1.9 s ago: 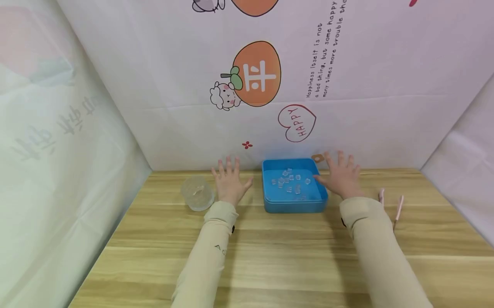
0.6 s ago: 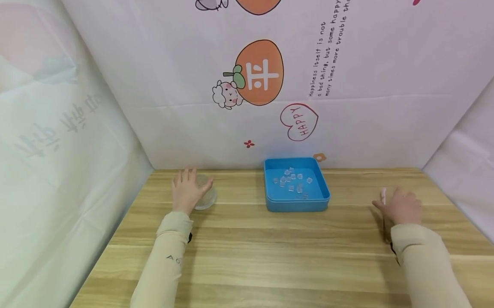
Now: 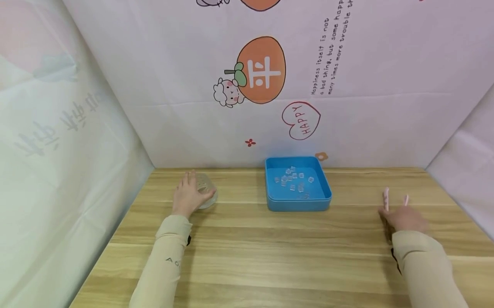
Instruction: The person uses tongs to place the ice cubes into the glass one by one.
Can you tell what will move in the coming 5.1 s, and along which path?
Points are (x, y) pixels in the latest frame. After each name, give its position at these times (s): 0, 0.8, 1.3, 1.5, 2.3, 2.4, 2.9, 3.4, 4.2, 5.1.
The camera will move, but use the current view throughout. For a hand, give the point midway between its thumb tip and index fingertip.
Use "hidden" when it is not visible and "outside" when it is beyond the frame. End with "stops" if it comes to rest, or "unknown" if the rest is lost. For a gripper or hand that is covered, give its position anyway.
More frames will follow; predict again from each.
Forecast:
clear glass cup: (203, 191) (204, 190) (206, 190) (210, 189) (225, 185) (226, 185) (230, 184) (231, 183) stops
pink-tipped tongs: (395, 211) (393, 202) (380, 187) (369, 180) (343, 181) (341, 182) (334, 185) (332, 185) (324, 186) (324, 183)
left hand: (208, 180) (207, 184) (208, 185) (212, 184) (228, 181) (229, 181) (233, 181) (234, 180) stops
right hand: (395, 214) (397, 211) (385, 189) (371, 180) (340, 185) (338, 186) (334, 189) (333, 190) (326, 189) (326, 186)

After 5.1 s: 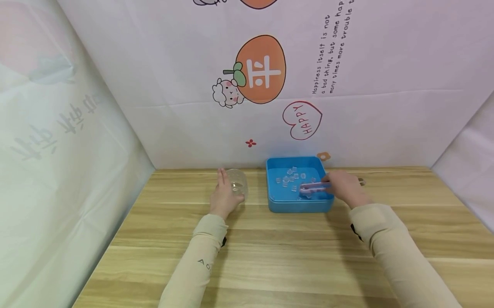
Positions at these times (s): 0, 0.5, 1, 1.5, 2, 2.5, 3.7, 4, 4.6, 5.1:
clear glass cup: (235, 186) (239, 185) (244, 185) (248, 186) stops
pink-tipped tongs: (326, 186) (327, 176) (308, 171) (287, 175) (282, 179) (281, 180) (289, 173) (300, 170) (319, 179) (330, 187)
clear ice cube: (302, 188) (301, 174) (282, 167) (260, 174) (257, 178) (256, 180) hidden hidden hidden hidden
left hand: (238, 182) (242, 182) (248, 182) (252, 183) (255, 182) stops
right hand: (328, 187) (328, 177) (311, 171) (289, 177) (284, 181) (283, 182) (292, 174) (303, 170) (321, 178) (332, 188)

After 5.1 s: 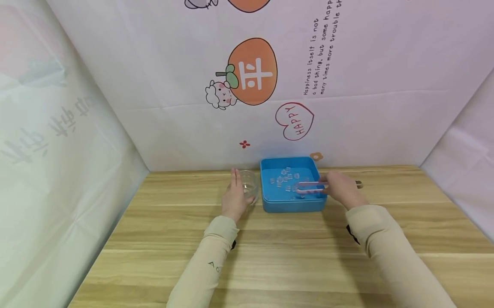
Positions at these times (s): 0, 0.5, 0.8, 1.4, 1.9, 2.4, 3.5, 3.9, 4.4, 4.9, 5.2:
pink-tipped tongs: (323, 187) (325, 189) (324, 188) (320, 189) (318, 188) (320, 187) (301, 173) (283, 176) (275, 180) stops
clear ice cube: (303, 195) (303, 195) (303, 195) (301, 193) (298, 190) (298, 188) (276, 169) (258, 173) (251, 179) (249, 181) hidden
right hand: (325, 188) (328, 190) (326, 190) (324, 189) (323, 187) (323, 187) (303, 175) (285, 178) (276, 183) stops

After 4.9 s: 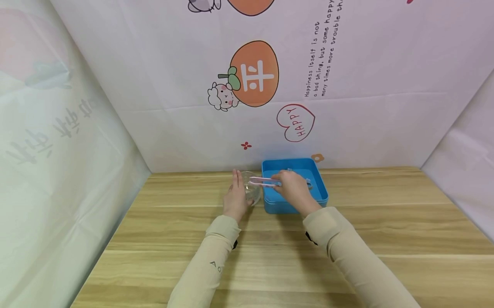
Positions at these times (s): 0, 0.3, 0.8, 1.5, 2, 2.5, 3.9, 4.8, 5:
pink-tipped tongs: (275, 183) (274, 183) (280, 176) (307, 181) (316, 187) (315, 189) (319, 180) (290, 176) (283, 178)
clear ice cube: (295, 190) (295, 190) (295, 190) (295, 190) (295, 190) (294, 189) (297, 174) (265, 171) (257, 173)
right hand: (276, 185) (275, 185) (281, 177) (310, 182) (318, 188) (318, 189) (321, 180) (291, 177) (284, 180)

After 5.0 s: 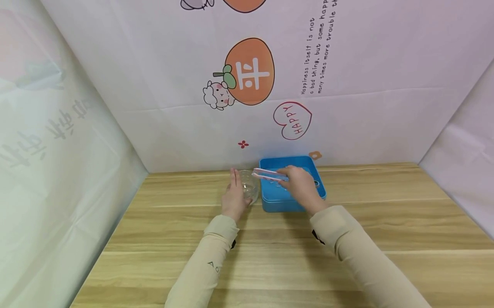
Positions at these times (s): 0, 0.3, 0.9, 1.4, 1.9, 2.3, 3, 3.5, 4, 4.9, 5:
pink-tipped tongs: (280, 176) (275, 180) (274, 182) (274, 181) (290, 169) (310, 171) (315, 184) (314, 186) (315, 186) (314, 173) (311, 171)
clear ice cube: (295, 184) (295, 184) (295, 184) (295, 184) (295, 184) (295, 184) (295, 184) (295, 184) (295, 184) (292, 167) (288, 163)
right hand: (281, 179) (277, 182) (276, 183) (277, 182) (294, 170) (312, 172) (318, 183) (317, 185) (317, 185) (315, 174) (313, 171)

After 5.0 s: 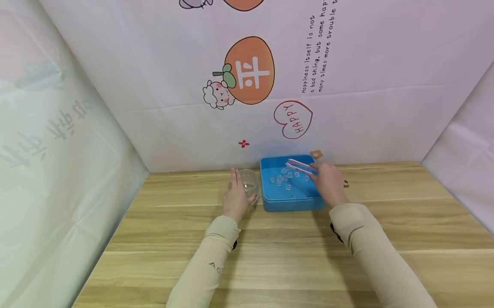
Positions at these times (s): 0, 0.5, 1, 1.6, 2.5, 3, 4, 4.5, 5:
pink-tipped tongs: (312, 170) (290, 170) (278, 178) (274, 181) (286, 173) (306, 176) (314, 182) stops
clear ice cube: (289, 163) (264, 163) (252, 175) (250, 179) hidden hidden hidden hidden hidden
right hand: (314, 171) (291, 171) (279, 179) (275, 183) (288, 176) (310, 177) (323, 183) stops

